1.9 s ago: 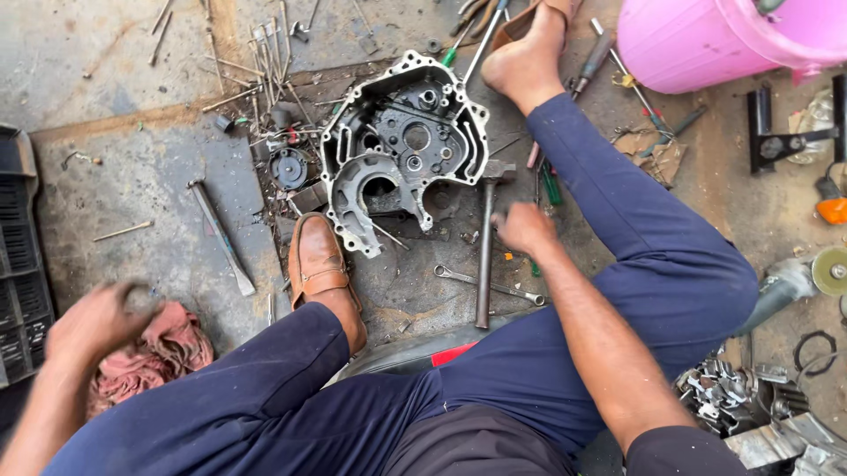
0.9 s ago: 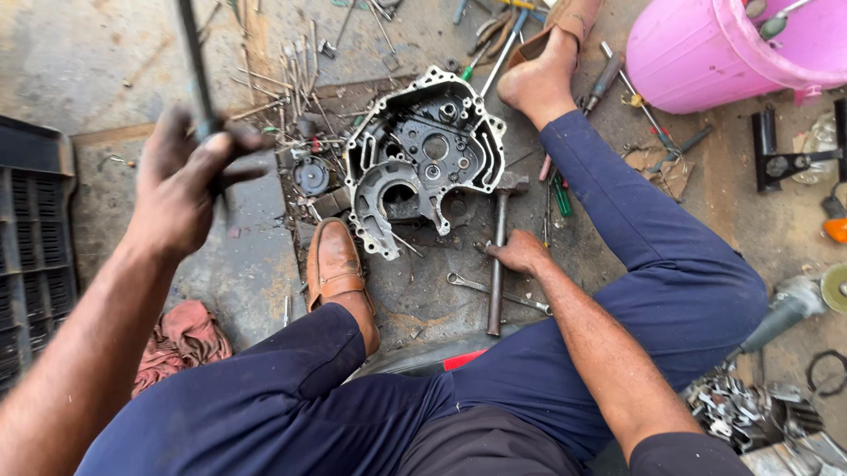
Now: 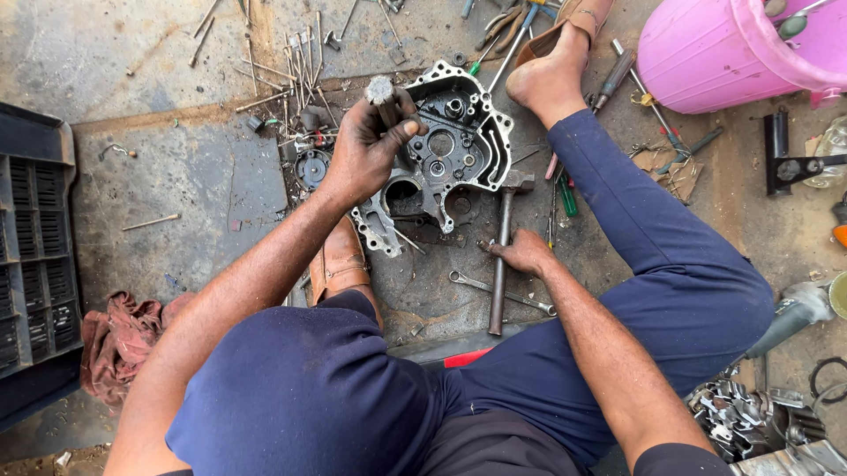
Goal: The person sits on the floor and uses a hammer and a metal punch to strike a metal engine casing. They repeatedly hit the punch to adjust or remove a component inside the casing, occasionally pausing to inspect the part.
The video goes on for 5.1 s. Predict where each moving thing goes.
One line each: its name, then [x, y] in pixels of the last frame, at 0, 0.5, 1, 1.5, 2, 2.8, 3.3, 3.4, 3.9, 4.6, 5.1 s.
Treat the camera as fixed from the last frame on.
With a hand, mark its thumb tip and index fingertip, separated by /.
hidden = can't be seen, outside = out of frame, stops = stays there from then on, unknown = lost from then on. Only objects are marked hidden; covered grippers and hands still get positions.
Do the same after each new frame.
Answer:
metal punch (chisel): [393, 124] [404, 129] [421, 135] [427, 119] [406, 134] [376, 127] [393, 144] [406, 150] [421, 139] [433, 148] [448, 154]
metal-handled sledge hammer: [504, 243] [507, 245] [519, 237] [512, 224] [536, 230] [660, 355] [638, 352] [629, 348] [601, 328] [591, 324] [596, 320]
left hand: [417, 123]/[413, 112] [430, 137]/[423, 125] [441, 145]/[435, 139] [449, 112]/[445, 123] [437, 114]/[429, 145] [409, 110]/[410, 129] [429, 130]/[415, 135] [447, 133]/[446, 131] [452, 116]/[445, 146] [468, 128]/[464, 136] [488, 139]/[466, 150]
right hand: [491, 250]/[509, 252] [494, 250]/[511, 253] [510, 225]/[508, 227] [506, 209]/[500, 215] [524, 224]/[519, 225] [645, 363]/[634, 353] [622, 360]/[615, 353] [611, 358]/[604, 348] [588, 342]/[579, 330] [579, 339]/[573, 333] [570, 351]/[569, 335]

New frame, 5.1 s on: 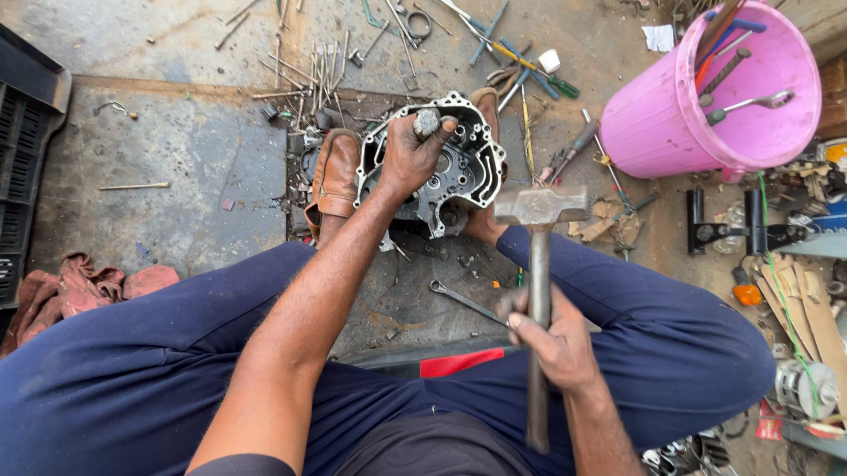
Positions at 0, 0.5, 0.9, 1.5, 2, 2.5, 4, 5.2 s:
metal-handled sledge hammer: [540, 288] [509, 210] [480, 188] [492, 179] [523, 215] [519, 221] [487, 192] [565, 185]
left hand: [458, 120]/[439, 135] [450, 126]/[437, 130] [438, 128]/[431, 134] [454, 125]/[444, 137] [442, 118]/[429, 139] [444, 118]/[426, 141] [449, 123]/[441, 117] [438, 115]/[426, 109]
right hand: [515, 317]/[515, 306] [508, 230]/[519, 167] [473, 193]/[467, 146] [496, 176]/[484, 195] [529, 212]/[507, 224] [521, 219]/[504, 232] [480, 182]/[472, 202] [575, 178]/[551, 207]

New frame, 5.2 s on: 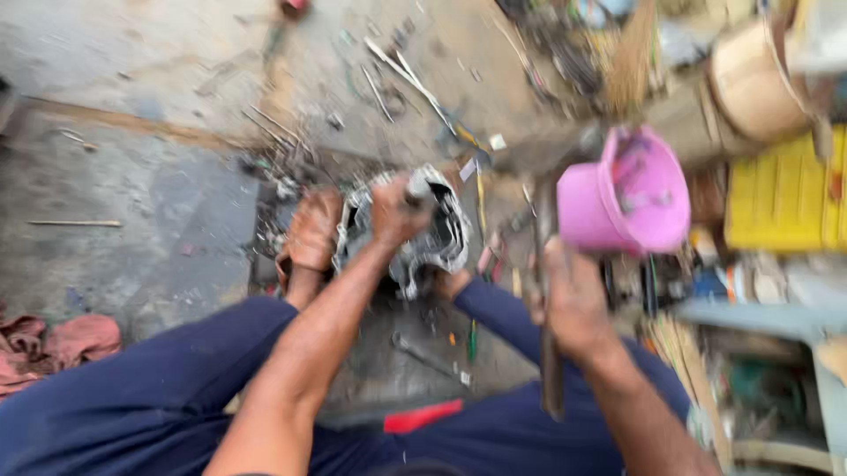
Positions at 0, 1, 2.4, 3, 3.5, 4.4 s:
metal punch (chisel): [416, 193] [408, 196] [425, 215] [402, 195] [373, 188] [382, 190]
metal-handled sledge hammer: [547, 251] [528, 295] [655, 244] [540, 285] [526, 307] [506, 312]
left hand: [432, 185]/[422, 179] [432, 184]/[417, 196] [442, 209]/[432, 207] [418, 191]/[409, 195] [395, 177]/[383, 193] [407, 179]/[391, 204]
right hand: [557, 247]/[533, 269] [538, 297]/[514, 319] [437, 285]/[435, 277] [549, 279]/[522, 303] [537, 303]/[510, 325] [513, 311]/[491, 334]

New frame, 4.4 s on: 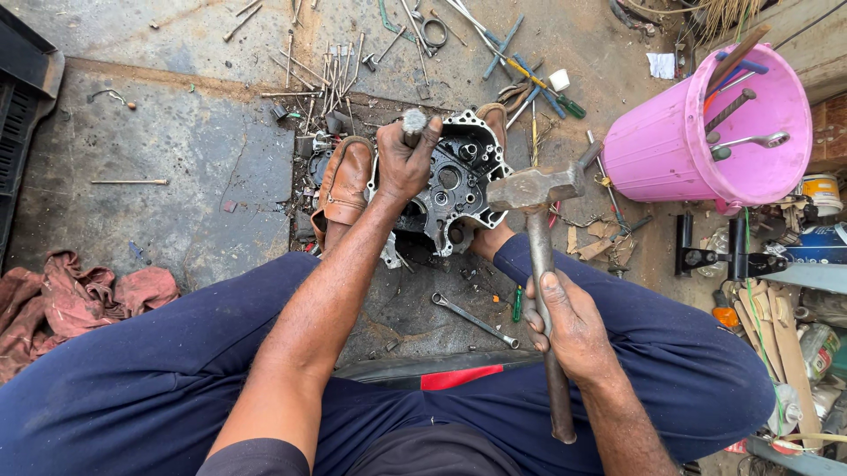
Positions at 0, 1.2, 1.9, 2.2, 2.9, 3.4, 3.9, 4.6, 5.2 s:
metal punch (chisel): [412, 134] [413, 133] [428, 138] [432, 135] [409, 126] [418, 130] [427, 130] [424, 132] [399, 128]
metal-handled sledge hammer: [544, 275] [531, 273] [489, 192] [803, 116] [641, 224] [595, 246] [569, 223] [544, 213] [581, 244]
left hand: [439, 120]/[422, 149] [438, 117]/[424, 146] [449, 128]/[439, 131] [445, 134]/[440, 129] [429, 117]/[418, 135] [437, 121]/[422, 144] [447, 129]/[433, 140] [448, 129]/[439, 128] [418, 121]/[406, 139]
right hand: [552, 275]/[525, 297] [535, 273]/[515, 294] [495, 193]/[494, 217] [455, 222]/[456, 213] [658, 235]/[607, 255] [608, 254]/[569, 275] [587, 235]/[559, 251] [565, 219]/[549, 247] [596, 270]/[556, 285]

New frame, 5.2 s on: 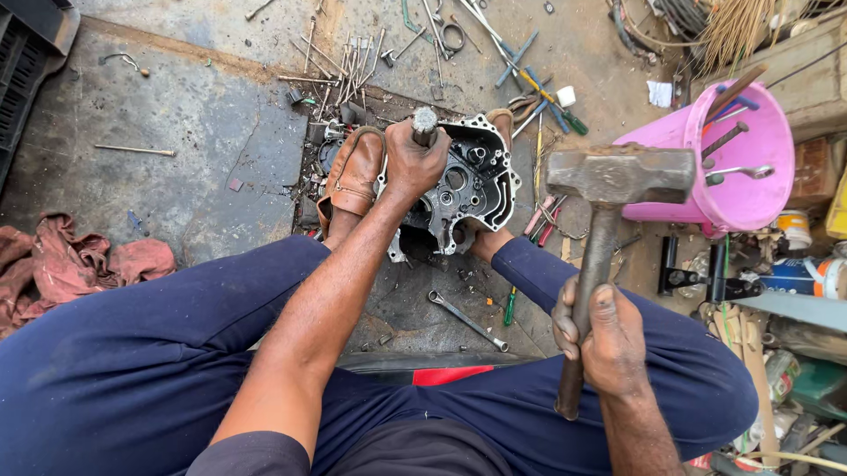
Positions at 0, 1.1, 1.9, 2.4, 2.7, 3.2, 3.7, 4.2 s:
metal punch (chisel): [422, 132] [403, 133] [409, 137] [444, 161] [445, 156] [449, 173] [398, 123] [411, 127]
metal-handled sledge hammer: [596, 260] [575, 277] [566, 276] [519, 210] [612, 196] [536, 244] [579, 264] [563, 286]
left hand: [442, 128]/[427, 144] [432, 123]/[418, 155] [438, 127]/[426, 155] [464, 158]/[454, 162] [459, 157]/[450, 159] [454, 166]/[458, 155] [430, 123]/[418, 142] [436, 132]/[424, 149]
right hand: [609, 287]/[567, 299] [586, 297]/[550, 314] [575, 293]/[543, 310] [519, 231]/[510, 241] [493, 236]/[494, 233] [533, 252]/[526, 270] [586, 291]/[551, 299] [572, 308]/[538, 317]

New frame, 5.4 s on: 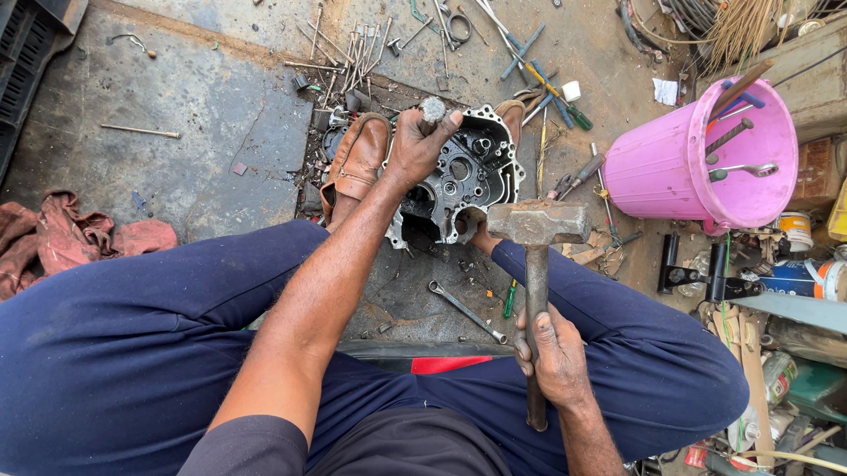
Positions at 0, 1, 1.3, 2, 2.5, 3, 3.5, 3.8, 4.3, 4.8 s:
metal punch (chisel): [429, 120] [455, 156] [423, 113] [427, 118] [448, 131] [424, 121] [396, 120] [393, 127] stops
metal-handled sledge hammer: [537, 294] [525, 199] [595, 259] [548, 265] [837, 240] [551, 251] [532, 279] [534, 282] [527, 287] [524, 286]
left hand: [459, 117]/[446, 139] [461, 162]/[466, 152] [451, 121]/[438, 121] [451, 128]/[429, 139] [459, 141]/[446, 143] [440, 128]/[435, 132] [421, 122]/[411, 141] stops
right hand: [544, 311]/[517, 327] [527, 238]/[514, 224] [607, 278]/[568, 272] [557, 262]/[527, 273] [453, 201]/[461, 207] [554, 246]/[529, 268] [537, 278]/[513, 301] [539, 281]/[515, 302] [531, 287]/[509, 307] [528, 286]/[507, 306]

